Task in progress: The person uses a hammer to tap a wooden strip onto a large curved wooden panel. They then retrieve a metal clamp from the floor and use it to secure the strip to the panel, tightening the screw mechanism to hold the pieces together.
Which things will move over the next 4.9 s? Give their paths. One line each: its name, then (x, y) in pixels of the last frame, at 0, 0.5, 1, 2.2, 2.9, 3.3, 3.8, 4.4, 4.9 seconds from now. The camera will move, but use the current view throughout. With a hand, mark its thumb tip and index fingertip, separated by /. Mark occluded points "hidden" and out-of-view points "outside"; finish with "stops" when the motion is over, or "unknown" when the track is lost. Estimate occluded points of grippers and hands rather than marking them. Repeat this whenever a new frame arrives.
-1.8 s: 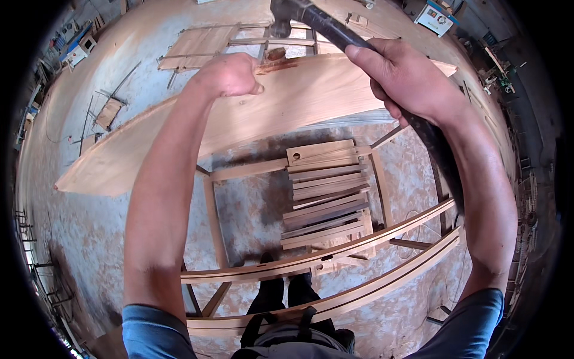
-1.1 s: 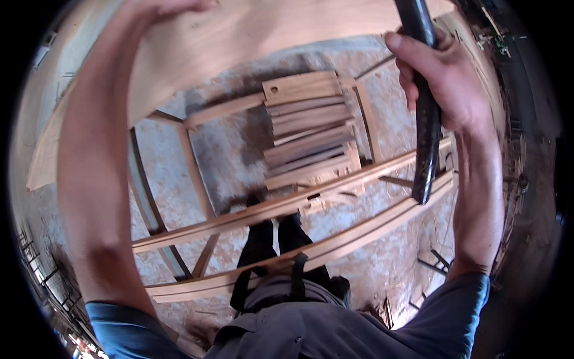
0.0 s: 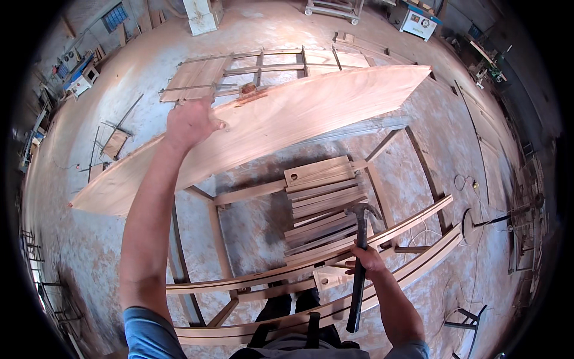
claw hammer with black handle: (361, 256) (371, 217) (337, 87) (290, 84) (293, 107) (292, 110) (292, 113) (298, 114) (298, 112)
long curved grooved wooden strip: (323, 258) (324, 230) (267, 109) (254, 63) (280, 51) (288, 56) (289, 57) (256, 74) (247, 75)
large curved wooden panel: (256, 127) (257, 125) (244, 132) (259, 127) (296, 115) (303, 114) (303, 118) (266, 122) (260, 121)
left hand: (221, 125)/(208, 102) (214, 127)/(216, 117) (211, 135)/(219, 127) (200, 105)/(200, 105) (191, 82)/(189, 83) (201, 80)/(199, 75) (205, 77)/(203, 65) (215, 95)/(214, 79) (220, 91)/(218, 78)
right hand: (351, 246)/(351, 248) (363, 212)/(361, 206) (318, 73)/(313, 68) (292, 103)/(291, 88) (293, 111)/(293, 104) (295, 114)/(293, 108) (296, 115)/(293, 110) (303, 117)/(299, 108) (305, 115)/(305, 108)

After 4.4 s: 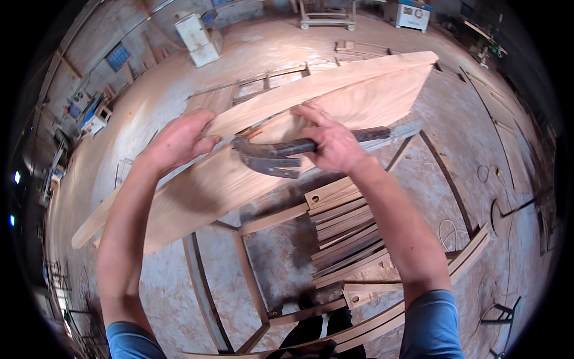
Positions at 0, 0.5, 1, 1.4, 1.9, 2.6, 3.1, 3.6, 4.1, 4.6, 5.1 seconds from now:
claw hammer with black handle: (300, 146) (300, 144) (295, 142) (273, 176) (236, 200) (229, 209) (231, 218) stops
long curved grooved wooden strip: (251, 111) (242, 114) (238, 113) (230, 107) (211, 111) (212, 110) (219, 114) (225, 115) stops
large curved wooden panel: (269, 160) (263, 160) (257, 164) (259, 161) (248, 162) (249, 168) (253, 158) stops
left hand: (213, 141)/(210, 125) (217, 136)/(215, 122) (218, 142)/(224, 131) (212, 136)/(218, 125) (202, 136)/(210, 117) (203, 140)/(208, 122) (209, 145)/(212, 132) (216, 145)/(217, 135) stops
right hand: (306, 148)/(300, 140) (308, 145)/(306, 139) (306, 142)/(306, 138) (283, 177)/(279, 172) (240, 204)/(239, 199) (240, 213)/(240, 208) (234, 218)/(235, 211) (230, 219)/(230, 213) (231, 219)/(234, 213) stops

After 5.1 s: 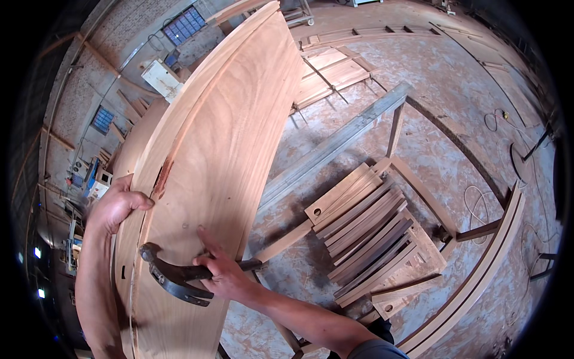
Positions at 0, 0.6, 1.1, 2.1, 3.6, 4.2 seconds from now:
claw hammer with black handle: (197, 272) (190, 275) (182, 273) (267, 214) (399, 4) outside
long curved grooved wooden strip: (151, 167) (149, 169) (150, 168) (163, 162) (171, 166) (165, 171)
large curved wooden panel: (206, 196) (207, 193) (206, 195) (228, 187) (230, 184) (225, 190)
left hand: (147, 204)/(152, 188) (146, 203)/(152, 186) (148, 204)/(155, 186) (153, 206)/(165, 185) (155, 211)/(164, 197) (154, 213)/(161, 196)
right hand: (198, 271)/(198, 263) (188, 273)/(187, 264) (175, 269)/(176, 260) (258, 237)/(260, 223) outside/(383, 3) outside

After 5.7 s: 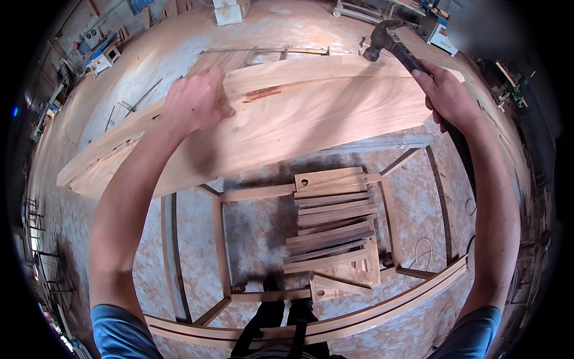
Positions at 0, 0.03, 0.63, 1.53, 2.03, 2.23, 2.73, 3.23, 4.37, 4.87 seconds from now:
claw hammer with black handle: (429, 83) (429, 83) (436, 87) (446, 79) (404, 53) (398, 89) (395, 174) (367, 220) (351, 265) (366, 287)
long curved grooved wooden strip: (256, 78) (255, 78) (258, 78) (262, 80) (251, 84) (259, 70) (262, 73) (261, 70) (252, 52) (247, 74)
large curved wooden panel: (265, 126) (265, 127) (276, 127) (277, 128) (245, 138) (256, 130) (270, 126) (267, 125) (267, 115) (264, 123)
left hand: (226, 111)/(214, 84) (226, 112)/(214, 85) (225, 111)/(213, 85) (230, 111)/(216, 86) (232, 105)/(225, 87) (233, 98)/(225, 82) (235, 105)/(220, 82) (230, 103)/(212, 82) (223, 88)/(219, 60) (236, 92)/(236, 65)
right hand: (415, 72)/(419, 65) (415, 72)/(419, 65) (408, 66)/(410, 65) (423, 61)/(424, 56) (396, 55)/(397, 47) (376, 91)/(375, 79) (385, 166)/(388, 178) (360, 210)/(363, 218) (346, 262)/(347, 267) (364, 275)/(361, 280)

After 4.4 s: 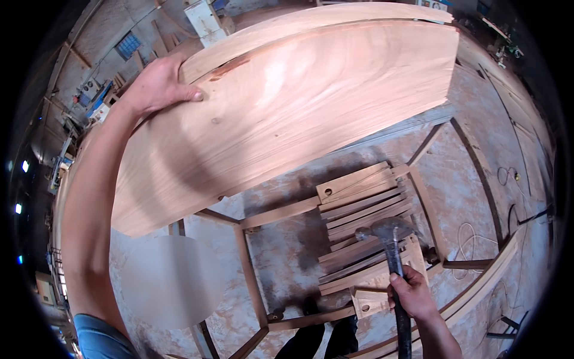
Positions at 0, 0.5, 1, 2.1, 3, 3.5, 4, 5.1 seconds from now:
claw hammer with black handle: (397, 278) (418, 301) (402, 334) (317, 310) outside outside outside (102, 262)
long curved grooved wooden strip: (224, 49) (223, 74) hidden hidden (132, 141) (147, 128) (134, 134) (128, 157)
large curved wooden panel: (260, 117) (257, 126) (228, 179) hidden (160, 186) (161, 189) (149, 190) (153, 185)
left hand: (200, 96)/(191, 69) (215, 97)/(209, 68) (194, 115)/(190, 81) unknown
right hand: (391, 276)/(392, 281) (415, 289)/(412, 294) (397, 328)/(396, 327) (333, 274)/(327, 284) outside outside (139, 358)/(141, 358) (106, 269)/(110, 266)

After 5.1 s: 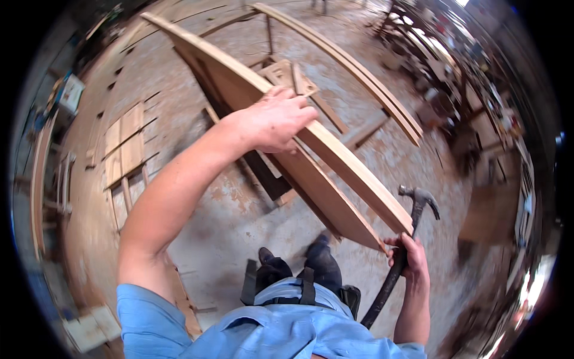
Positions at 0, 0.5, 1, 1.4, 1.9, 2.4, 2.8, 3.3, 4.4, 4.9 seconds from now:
claw hammer with black handle: (404, 250) (371, 262) (357, 251) (359, 241) (357, 232) (367, 230) (365, 226) (365, 229) (402, 310) (399, 309)
long curved grooved wooden strip: (242, 76) (285, 101) (308, 112) (309, 107) (334, 137) (337, 129) (331, 120) (331, 125) (330, 142) (327, 143)
large curved wooden panel: (260, 135) (292, 146) (300, 155) (305, 162) (311, 180) (323, 189) (324, 185) (325, 189) (307, 177) (305, 176)
left hand: (294, 149)/(310, 117) (293, 136)/(300, 113) (304, 134)/(307, 114) (301, 125)/(304, 106) (313, 149)/(331, 139) (312, 143)/(332, 138) (302, 136)/(326, 127) (301, 142)/(323, 132) (314, 163)/(332, 147) (312, 165)/(327, 150)
right hand: (404, 232)/(396, 236) (388, 241)/(377, 240) (385, 245)/(377, 239) (379, 233)/(373, 230) (368, 221)/(368, 221) (370, 223)/(376, 223) (366, 221)/(376, 221) (365, 223)/(376, 223) (405, 285)/(406, 285) (402, 288)/(403, 290)

